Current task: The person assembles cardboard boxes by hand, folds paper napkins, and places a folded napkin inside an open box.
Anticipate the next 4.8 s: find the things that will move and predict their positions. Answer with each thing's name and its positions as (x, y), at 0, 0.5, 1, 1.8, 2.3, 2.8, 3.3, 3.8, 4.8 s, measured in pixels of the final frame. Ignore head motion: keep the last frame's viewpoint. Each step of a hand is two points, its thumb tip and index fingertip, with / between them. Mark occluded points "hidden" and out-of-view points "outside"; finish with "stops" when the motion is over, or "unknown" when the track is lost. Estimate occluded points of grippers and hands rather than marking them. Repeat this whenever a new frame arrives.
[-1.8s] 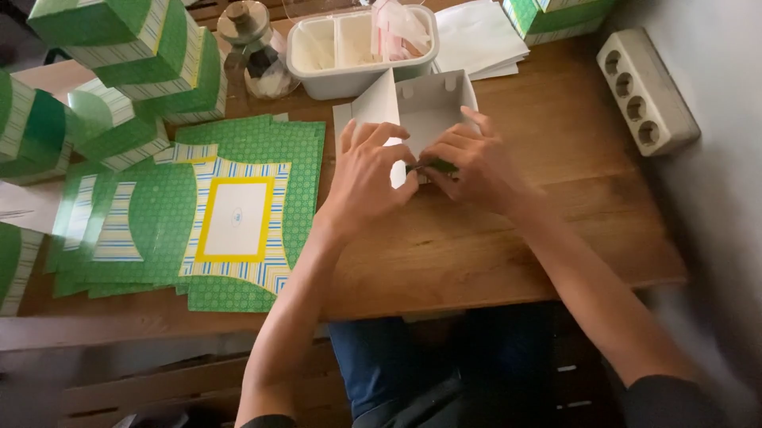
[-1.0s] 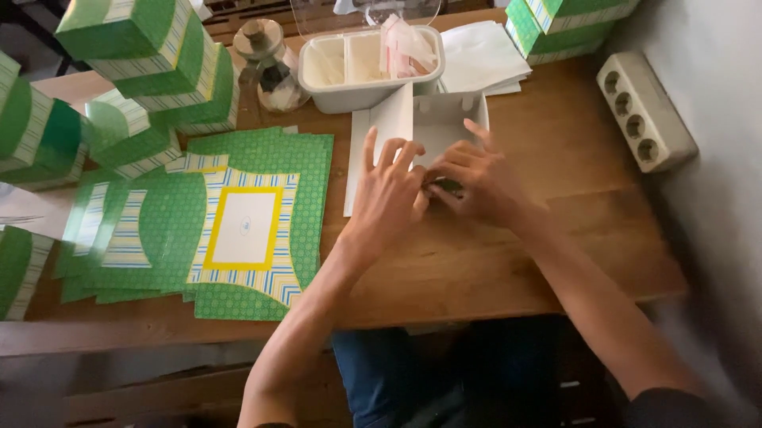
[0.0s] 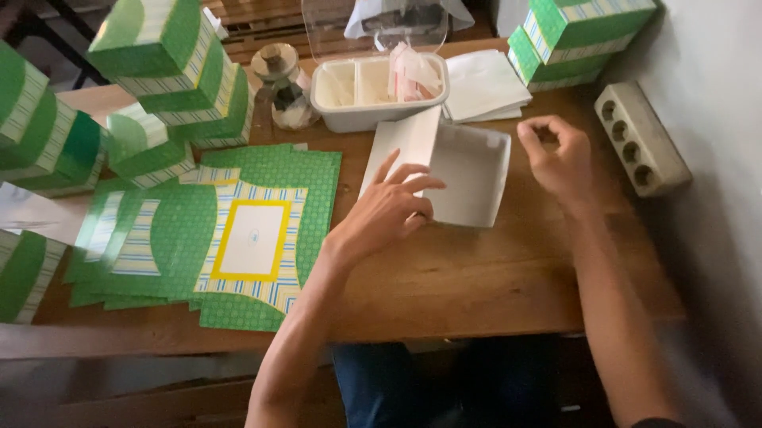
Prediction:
green cardboard box with hinged lid and white interior: (446, 170) (447, 188) (429, 188) (392, 224) (417, 183) (406, 189) (388, 186) (391, 177) (392, 185)
left hand: (427, 221)/(426, 219) (400, 206)/(414, 187) (357, 204)/(352, 146) (345, 184)/(353, 172) (359, 144)/(368, 128) (444, 204)/(436, 156) (447, 191)/(444, 185) (444, 179)/(433, 174) (452, 183)/(447, 175)
right hand: (520, 129)/(519, 126) (497, 142)/(490, 167) (474, 153)/(469, 128) (480, 146)/(466, 159) (506, 132)/(504, 150) (473, 158)/(474, 154) (462, 168)/(462, 162) (459, 174)/(463, 169) (460, 172)/(461, 171)

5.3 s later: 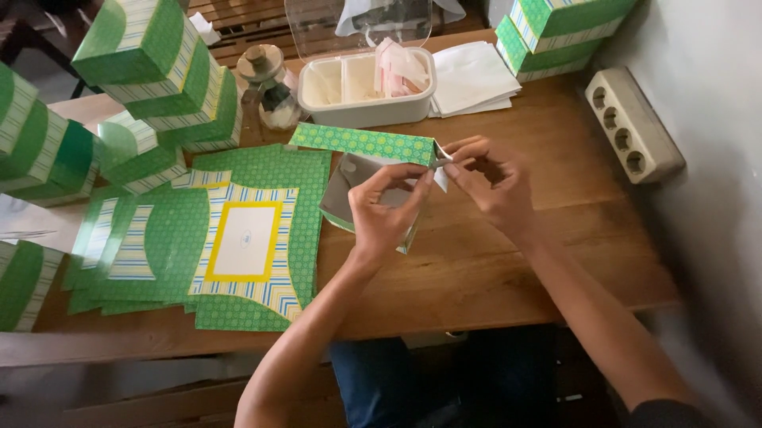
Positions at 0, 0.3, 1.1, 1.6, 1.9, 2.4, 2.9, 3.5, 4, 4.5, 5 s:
green cardboard box with hinged lid and white interior: (375, 176) (374, 176) (373, 176) (374, 171) (373, 173) (373, 174) (373, 171) (379, 164) (399, 162) stops
left hand: (432, 175)/(426, 168) (433, 176)/(426, 170) (430, 174)/(425, 169) (431, 174)/(424, 169) (431, 173)/(425, 168) (430, 171)/(425, 165) (427, 172)/(423, 168) (432, 175)/(421, 170) (432, 177)/(422, 170) (433, 178)/(425, 172) (446, 186)/(440, 173)
right hand: (443, 170)/(447, 163) (437, 173)/(442, 169) (443, 165)/(448, 163) (441, 170)/(445, 166) (438, 168)/(440, 163) (436, 168)/(443, 162) (431, 173)/(442, 149) (422, 183)/(444, 142) stops

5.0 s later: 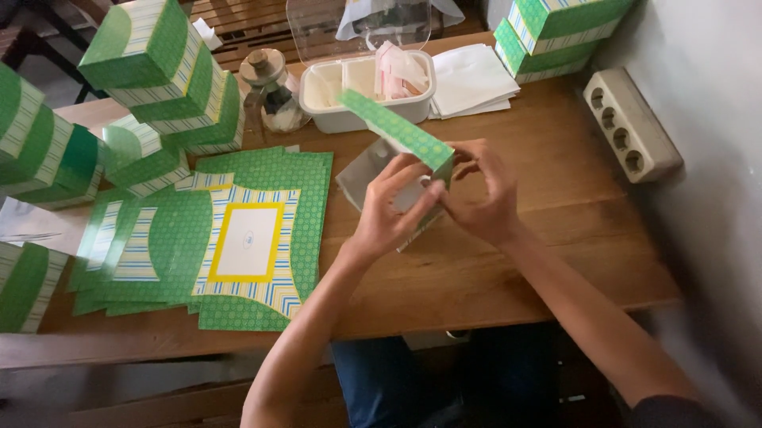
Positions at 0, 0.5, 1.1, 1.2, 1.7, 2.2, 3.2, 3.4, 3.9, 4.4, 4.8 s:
green cardboard box with hinged lid and white interior: (396, 164) (425, 159) (465, 177) (469, 177) (468, 172) (468, 171) (471, 173) (471, 173) (473, 171) (433, 176) (402, 169)
left hand: (447, 186)/(441, 173) (366, 138)/(333, 107) (421, 181)/(430, 176) (426, 183)/(434, 180) (425, 182)/(430, 173) (429, 179)/(424, 177) (434, 178)/(430, 179) (442, 184)/(426, 172) (435, 182)/(431, 179) (369, 148)/(373, 139) (346, 145)/(340, 142)
right hand: (429, 181)/(449, 144) (490, 127)/(497, 101) (472, 175)/(455, 194) (459, 176)/(442, 174) (461, 156)/(468, 167) (449, 173)/(459, 169) (445, 178)/(449, 174) (444, 177)/(451, 171) (447, 179)/(438, 173) (469, 181)/(453, 175) (468, 155)/(476, 103)

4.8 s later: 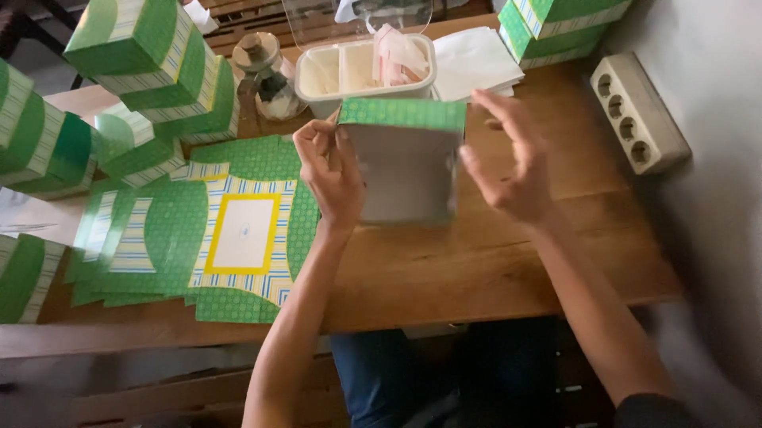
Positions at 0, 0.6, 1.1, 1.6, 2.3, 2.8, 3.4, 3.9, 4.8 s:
green cardboard box with hinged lid and white interior: (399, 160) (416, 196) (419, 202) (451, 171) (606, 102) (597, 105) stops
left hand: (339, 138)/(332, 135) (398, 151)/(359, 118) (393, 153)/(371, 136) (414, 178)/(411, 155) (540, 200)/(536, 127) (430, 158)/(426, 128) (396, 142)/(393, 125) stops
right hand: (465, 148)/(473, 94) (470, 136)/(465, 147) (477, 152)/(471, 164) (517, 101)/(512, 97) (705, 12)/outside (455, 102)/(464, 78) (453, 93)/(453, 89) (447, 96)/(443, 84) (454, 84)/(454, 81)

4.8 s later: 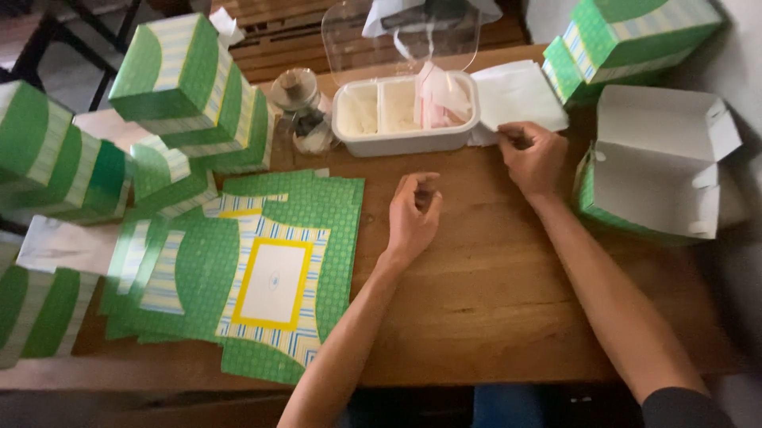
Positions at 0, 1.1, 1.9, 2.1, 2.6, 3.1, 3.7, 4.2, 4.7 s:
white paper napkin: (518, 100) (517, 106) (488, 198) (470, 184) (440, 206) (448, 205) (467, 210) (456, 208) (461, 205)
left hand: (436, 196)/(436, 178) (441, 200)/(441, 181) (453, 196)/(459, 188) (445, 193)/(454, 191) (449, 192)/(433, 198) (437, 191)/(425, 202) (445, 204)/(443, 179) (428, 189)/(434, 194) (431, 197)/(424, 203)
right hand: (498, 131)/(499, 129) (513, 133)/(515, 121) (516, 145)/(509, 146) (515, 144)/(507, 139) (448, 242)/(447, 189) (491, 167)/(488, 159) (504, 155)/(514, 180) (503, 150)/(517, 186) (509, 140)/(521, 144)

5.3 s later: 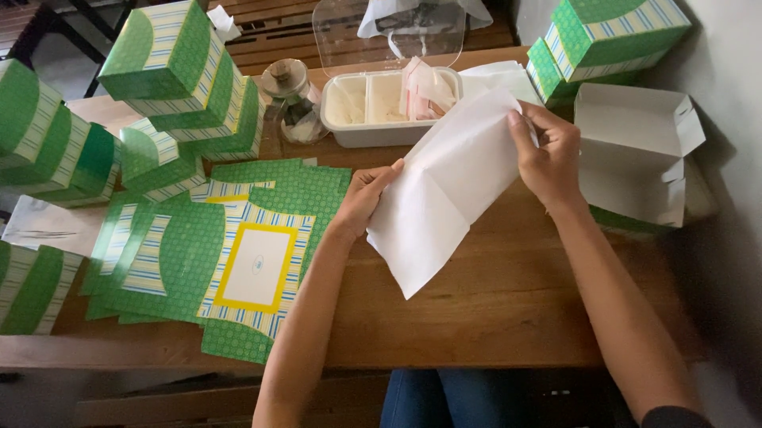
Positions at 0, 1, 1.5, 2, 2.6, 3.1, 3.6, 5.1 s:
white paper napkin: (446, 190) (482, 198) (463, 285) (467, 264) (468, 255) (457, 257) (459, 259) (465, 268)
left hand: (398, 167)/(397, 184) (400, 173)/(398, 186) (416, 208)/(415, 208) (424, 190)/(423, 160) (459, 232)/(464, 195) (500, 271)/(517, 228) (440, 265)/(423, 222) (434, 317)/(413, 264)
right hand: (507, 112)/(499, 105) (617, 169)/(609, 135) (588, 277)/(556, 269) (450, 306)/(463, 266) (466, 285)/(481, 248) (531, 310)/(555, 273) (532, 309)/(557, 275) (468, 307)/(472, 268)

